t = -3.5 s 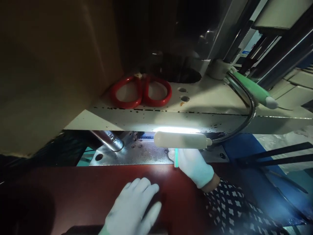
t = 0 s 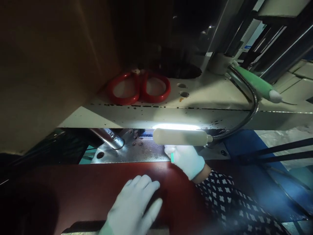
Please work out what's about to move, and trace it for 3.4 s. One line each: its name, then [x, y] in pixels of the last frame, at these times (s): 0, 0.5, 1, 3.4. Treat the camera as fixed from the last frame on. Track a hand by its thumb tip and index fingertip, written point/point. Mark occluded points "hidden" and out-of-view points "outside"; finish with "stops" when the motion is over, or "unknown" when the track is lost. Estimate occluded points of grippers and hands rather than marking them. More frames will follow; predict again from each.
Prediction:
thin green-handled tool: [172, 157] [175, 157] [172, 158] [167, 149]
right hand: [169, 147]/[173, 154] [172, 141]/[176, 138] [168, 148]/[172, 152] [156, 147]/[164, 146]

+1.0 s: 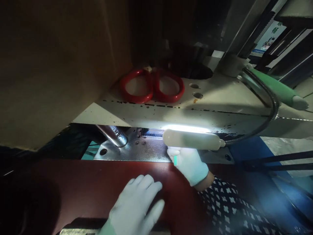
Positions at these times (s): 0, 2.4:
thin green-handled tool: [175, 159] [171, 150]
right hand: [172, 149]/[176, 154] [162, 148]/[168, 147]

